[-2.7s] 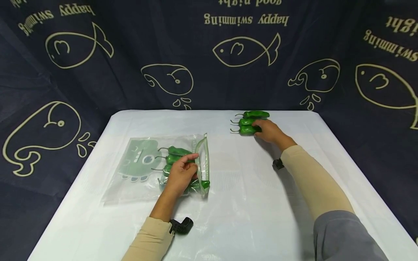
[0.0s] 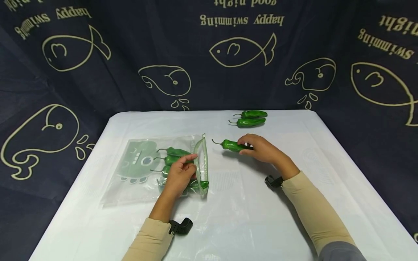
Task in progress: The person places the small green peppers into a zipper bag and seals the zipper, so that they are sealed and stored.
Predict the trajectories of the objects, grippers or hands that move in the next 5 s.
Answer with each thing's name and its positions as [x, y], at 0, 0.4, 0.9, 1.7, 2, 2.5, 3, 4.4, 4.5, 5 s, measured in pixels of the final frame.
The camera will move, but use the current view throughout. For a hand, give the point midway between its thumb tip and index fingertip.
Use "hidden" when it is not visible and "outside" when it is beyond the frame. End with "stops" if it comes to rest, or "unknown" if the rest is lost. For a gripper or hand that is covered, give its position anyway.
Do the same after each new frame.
small green pepper: [234, 146] [231, 149] [227, 160] [218, 172] [215, 173] [212, 174] [209, 174] [205, 175] stops
right hand: [239, 150] [236, 153] [232, 164] [224, 175] [221, 177] [217, 177] [213, 178] [209, 175] stops

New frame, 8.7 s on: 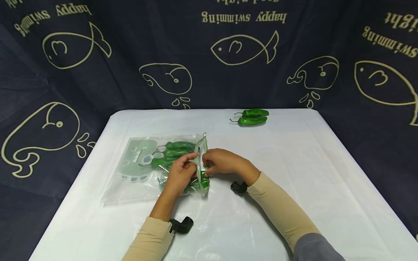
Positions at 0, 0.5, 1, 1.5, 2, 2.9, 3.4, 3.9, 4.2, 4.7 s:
small green pepper: [251, 121] [251, 121] [251, 121] [251, 121] [251, 121] [249, 121] [248, 121] [247, 123] [244, 125] [239, 130]
right hand: [206, 172] [206, 172] [207, 171] [207, 171] [220, 150] [246, 122] [248, 121] [249, 122] [245, 125] [240, 130]

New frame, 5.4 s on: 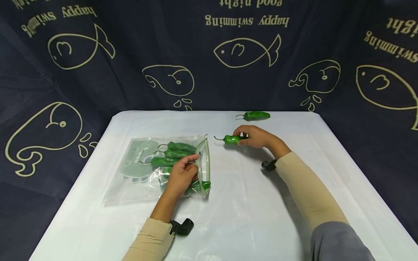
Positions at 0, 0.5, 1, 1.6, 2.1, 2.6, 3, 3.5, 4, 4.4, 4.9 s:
small green pepper: [234, 139] [233, 149] [230, 158] [225, 166] [221, 170] [214, 173] [211, 174] stops
right hand: [236, 141] [235, 150] [232, 160] [228, 167] [223, 173] [215, 175] [211, 175] [208, 176] [214, 174] stops

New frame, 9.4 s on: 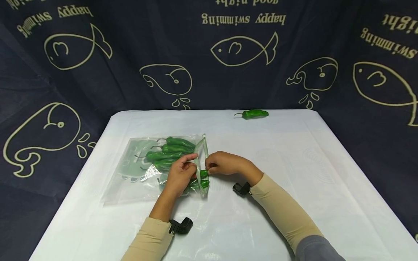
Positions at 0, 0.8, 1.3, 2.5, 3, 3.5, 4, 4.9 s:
small green pepper: [255, 114] [255, 114] [255, 114] [255, 114] [255, 114] [250, 114] [249, 116] [245, 121]
right hand: [209, 173] [206, 172] [205, 172] [242, 130] [254, 118] [252, 117] [252, 117] [247, 121]

